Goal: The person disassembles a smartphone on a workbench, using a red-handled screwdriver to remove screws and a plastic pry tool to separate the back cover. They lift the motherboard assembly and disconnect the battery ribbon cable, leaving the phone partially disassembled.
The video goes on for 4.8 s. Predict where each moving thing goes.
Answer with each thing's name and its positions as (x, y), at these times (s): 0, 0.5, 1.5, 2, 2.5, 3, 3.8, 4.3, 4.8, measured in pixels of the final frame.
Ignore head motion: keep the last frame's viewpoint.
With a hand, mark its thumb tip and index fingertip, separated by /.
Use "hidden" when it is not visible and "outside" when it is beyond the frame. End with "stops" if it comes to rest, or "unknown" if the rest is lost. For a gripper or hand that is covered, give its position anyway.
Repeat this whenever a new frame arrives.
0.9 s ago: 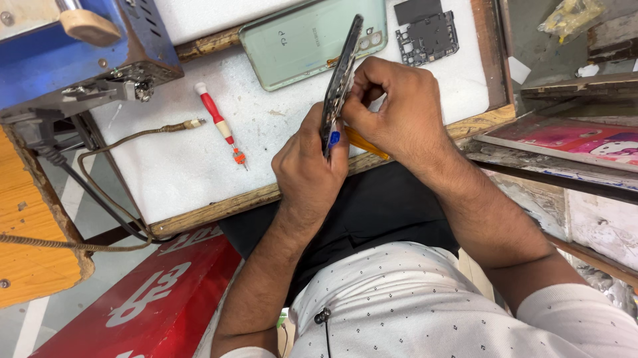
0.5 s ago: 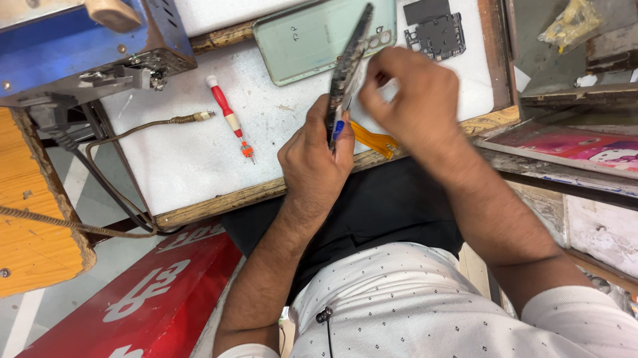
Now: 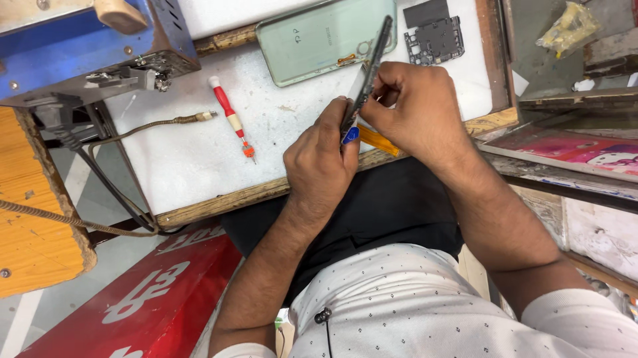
opened smartphone with exposed battery and orange ribbon cable: (367, 78) (347, 71) (344, 75) (348, 79) (367, 80) (339, 72) (323, 70) (313, 67) (354, 79)
left hand: (349, 123)/(337, 99) (348, 118)/(328, 90) (346, 118)/(324, 92) (349, 119)/(329, 95) (351, 123)/(341, 99) (346, 117)/(323, 93) (341, 116)/(321, 95) (329, 115)/(320, 94) (313, 124)/(340, 97)
right hand: (365, 98)/(370, 92) (365, 89)/(372, 86) (367, 101)/(372, 95) (365, 92)/(369, 92) (363, 98)/(370, 95) (364, 93)/(368, 89) (366, 98)/(370, 91) (357, 83)/(345, 77) (392, 67)/(372, 69)

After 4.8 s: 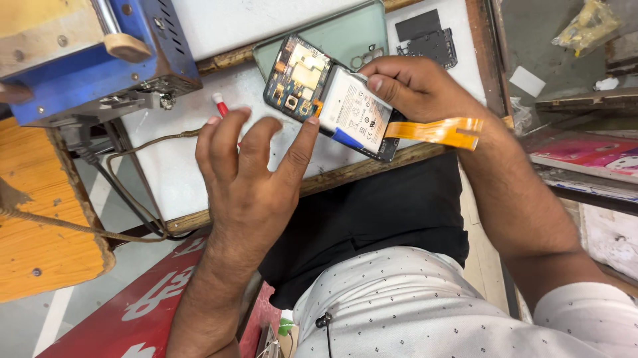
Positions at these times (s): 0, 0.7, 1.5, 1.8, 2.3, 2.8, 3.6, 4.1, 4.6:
opened smartphone with exposed battery and orange ribbon cable: (334, 97) (368, 71) (388, 167) (386, 170) (385, 172) (388, 138) (352, 124) (357, 116) (357, 116)
left hand: (292, 143)/(313, 119) (357, 113)/(350, 108) (392, 162)/(391, 179) (385, 166)/(387, 183) (379, 169)/(381, 186) (361, 115)/(359, 90) (293, 132)/(283, 125) (316, 15)/outside unknown
right hand: (367, 86)/(351, 87) outside/(357, 38) (384, 116)/(342, 115) (380, 123)/(345, 115) (379, 125)/(345, 117) (403, 64)/(335, 107) (342, 106)/(341, 98) (347, 105)/(343, 93) (337, 103)/(339, 92)

